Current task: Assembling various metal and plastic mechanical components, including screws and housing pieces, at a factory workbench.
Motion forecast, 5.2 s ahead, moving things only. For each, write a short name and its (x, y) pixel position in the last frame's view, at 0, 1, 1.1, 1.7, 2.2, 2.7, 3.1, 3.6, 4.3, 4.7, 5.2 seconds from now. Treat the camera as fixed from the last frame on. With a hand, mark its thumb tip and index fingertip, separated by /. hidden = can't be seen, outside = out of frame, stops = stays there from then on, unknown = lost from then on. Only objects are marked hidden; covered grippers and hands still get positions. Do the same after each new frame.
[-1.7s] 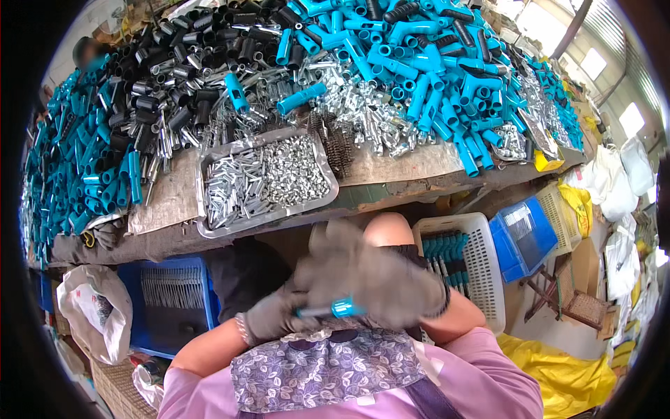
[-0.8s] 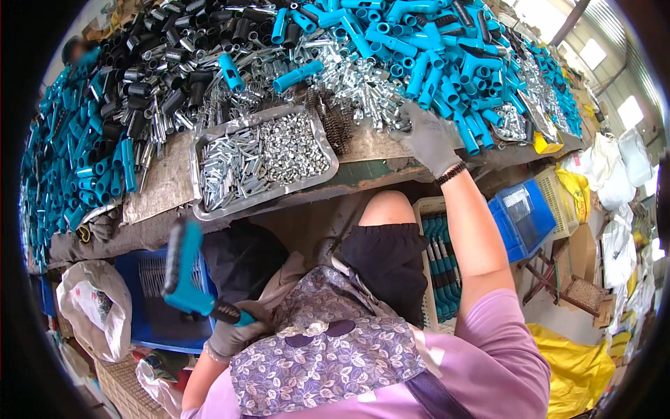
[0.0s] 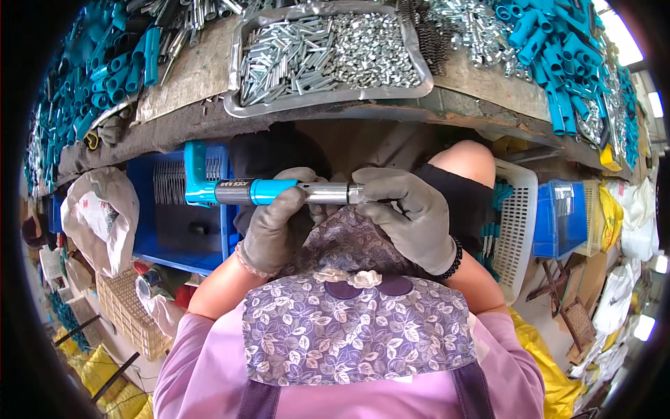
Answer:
teal pistol-grip tool with black label: (251, 192) (232, 218) (233, 222) (241, 226) (243, 221) (253, 222) (397, 220) (408, 160) hidden hidden (429, 193)
silver metal nozzle tip: (358, 194) (363, 206) (359, 209) (373, 213) (374, 212) (377, 224) hidden hidden hidden hidden hidden
left hand: (289, 192)/(311, 175) (298, 222)/(300, 197) (301, 226)/(302, 199) (307, 228)/(310, 203) (307, 223)/(312, 200) (326, 232)/(326, 207) (365, 198)/(378, 180) (359, 139)/(362, 121) (394, 183)/(393, 176) (382, 175)/(382, 170) (365, 194)/(380, 165)
right hand: (362, 212)/(365, 191) (366, 203)/(346, 198) (363, 211)/(351, 204) (361, 218)/(366, 178) (373, 217)/(374, 178) (375, 226)/(376, 215) (421, 218)/(401, 191) (424, 162)/(437, 149) (407, 198)/(410, 188) (390, 193)/(394, 191) (446, 218)/(452, 212)

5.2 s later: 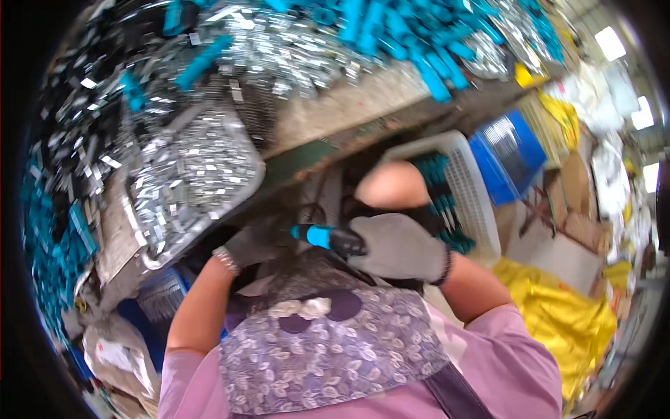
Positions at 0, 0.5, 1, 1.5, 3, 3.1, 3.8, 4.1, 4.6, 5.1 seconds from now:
teal pistol-grip tool with black label: (330, 238) (455, 208) (445, 218) hidden hidden hidden hidden hidden hidden hidden
slotted steel tube: hidden hidden hidden hidden (266, 248) (270, 249) (247, 304) (247, 302) (260, 317) (232, 320)
left hand: (290, 255)/(292, 221) (335, 236)/(326, 183) (222, 280)/(209, 258) (244, 295)/(238, 274) (98, 165)/(95, 162) (94, 166)/(92, 163) (250, 309)/(232, 296) (266, 306)/(247, 293) (265, 329)/(254, 314) (235, 331)/(229, 316)
right hand: (354, 253)/(362, 241) (472, 242)/(479, 232) (453, 225)/(455, 222) (308, 131)/(292, 115) (347, 261)/(328, 241) (347, 261)/(329, 243) (267, 309)/(258, 297) (248, 294)/(256, 285) (184, 54)/(185, 38) (244, 313)/(228, 301)

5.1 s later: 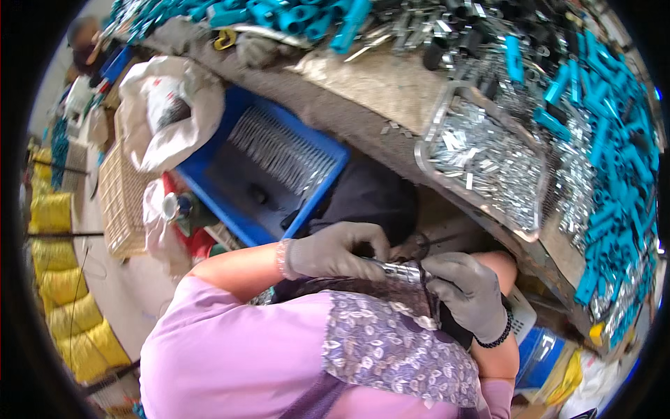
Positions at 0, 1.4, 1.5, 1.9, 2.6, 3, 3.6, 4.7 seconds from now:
slotted steel tube: (396, 272) (394, 223) (419, 230) (435, 279) (439, 290) (440, 292) (442, 283) (393, 256)
thin steel plunger rod: hidden (403, 256) (421, 263) (487, 297) (475, 296) (458, 295) hidden hidden
teal slotted tube housing: (552, 124) (552, 124) (552, 124) (552, 124) (552, 124) (552, 124) (552, 124) (494, 280)
left hand: (379, 278)/(381, 260) (376, 256)/(379, 248) (400, 264)/(406, 256) (420, 289)/(428, 265) (425, 298)/(431, 279) (422, 291)/(426, 280) (429, 284)/(427, 276) (392, 245)/(386, 246)
right hand: (430, 285)/(427, 263) (401, 267)/(407, 247) (415, 272)/(419, 257) (489, 299)/(491, 298) (464, 296)/(468, 295) (468, 294)/(465, 291) (453, 285)/(459, 281) (510, 278)/(516, 266)

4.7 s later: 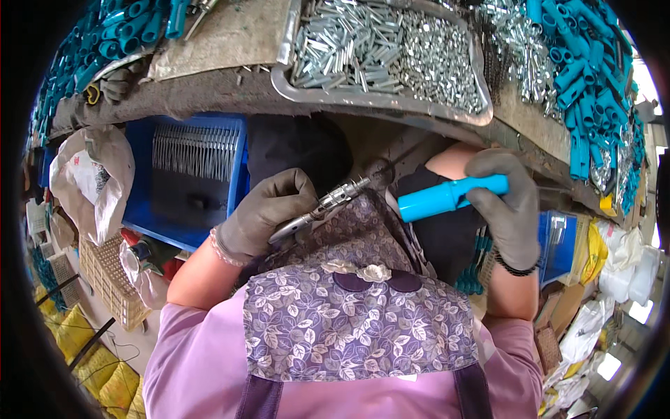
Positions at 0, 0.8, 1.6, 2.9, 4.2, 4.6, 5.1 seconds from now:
slotted steel tube: (319, 209) hidden (299, 244) hidden (331, 233) (326, 238) (320, 243)
teal slotted tube housing: (450, 196) (361, 215) (345, 184) (349, 209) (368, 154) (372, 160) (375, 178)
left hand: (312, 198)/(308, 202) (347, 204)/(349, 179) (334, 202)/(347, 181) (342, 237)/(348, 204) (358, 181)/(362, 128) (365, 195)/(361, 137) (366, 222)/(371, 159)
right hand: (475, 184)/(477, 166) (377, 210)/(376, 197) (359, 65)/(358, 49) (354, 226)/(350, 194) (390, 176)/(392, 168) (382, 186)/(387, 180) (362, 208)/(368, 183)

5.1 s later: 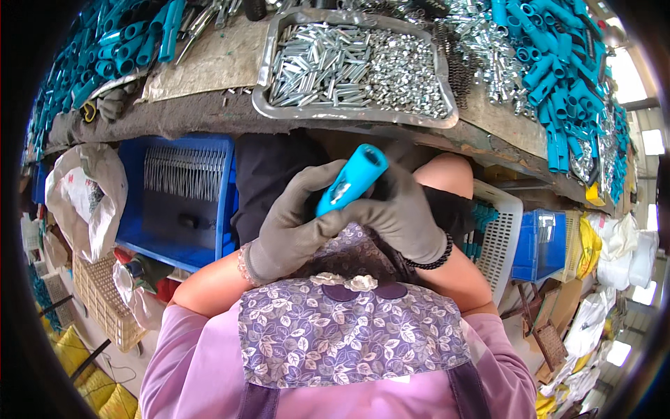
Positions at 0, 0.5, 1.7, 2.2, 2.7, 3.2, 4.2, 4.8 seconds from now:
slotted steel tube: (303, 244) (297, 249) (299, 260) (243, 200) (221, 229) (243, 247) (326, 241) hidden
teal slotted tube housing: (351, 181) (322, 183) (337, 186) (208, 136) (191, 164) (245, 168) (310, 158) (363, 241)
black plastic sleeve: (254, 8) (254, 8) (254, 8) (254, 8) outside (343, 168) (359, 280) (389, 187)
left hand: (343, 220)/(347, 164) (309, 182)/(333, 171) (307, 165)/(376, 180) (169, 145)/(223, 129) (167, 168)/(202, 156) (210, 168)/(268, 173) (282, 150)/(325, 150) (342, 249)/(370, 220)
right hand: (338, 207)/(345, 186) (421, 90)/(419, 79) (344, 214)/(361, 117) (237, 221)/(258, 222) (242, 9)/outside (336, 194)/(348, 144) (335, 230)/(310, 265) (389, 144)/(398, 135)

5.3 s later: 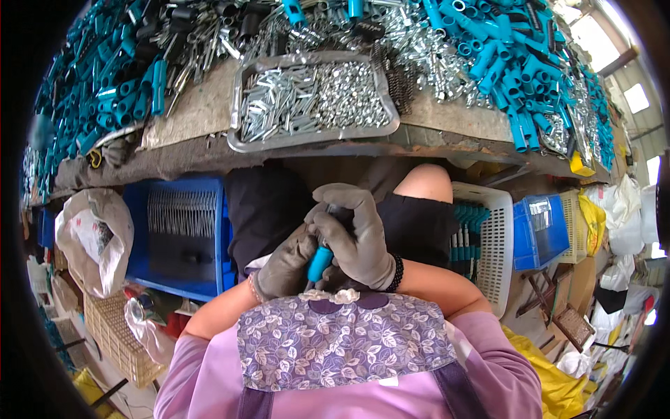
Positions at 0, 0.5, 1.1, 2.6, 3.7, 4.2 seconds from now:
teal slotted tube housing: (320, 262) (319, 196) (305, 206) (261, 194) (259, 198) (307, 196)
black plastic sleeve: (335, 222) (324, 182) (310, 193) (256, 189) (259, 191) (307, 190)
black plastic sleeve: (367, 31) (367, 31) (367, 31) (340, 51) (340, 94) (340, 94)
dark coil spring: hidden hidden hidden (278, 163) (267, 169) (334, 172)
teal angled pistol-grip handle: hidden hidden hidden hidden (508, 21) (451, 113)
left hand: (304, 237)/(335, 242) (315, 193)/(332, 200) (299, 209)/(318, 210) (256, 205)/(269, 183) (254, 206)/(276, 190) (304, 211)/(313, 185)
right hand: (323, 217)/(329, 196) (380, 55)/(392, 39) (436, 66)/(436, 65) (361, 47)/(344, 39) (495, 19)/(506, 19) (458, 134)/(465, 107)

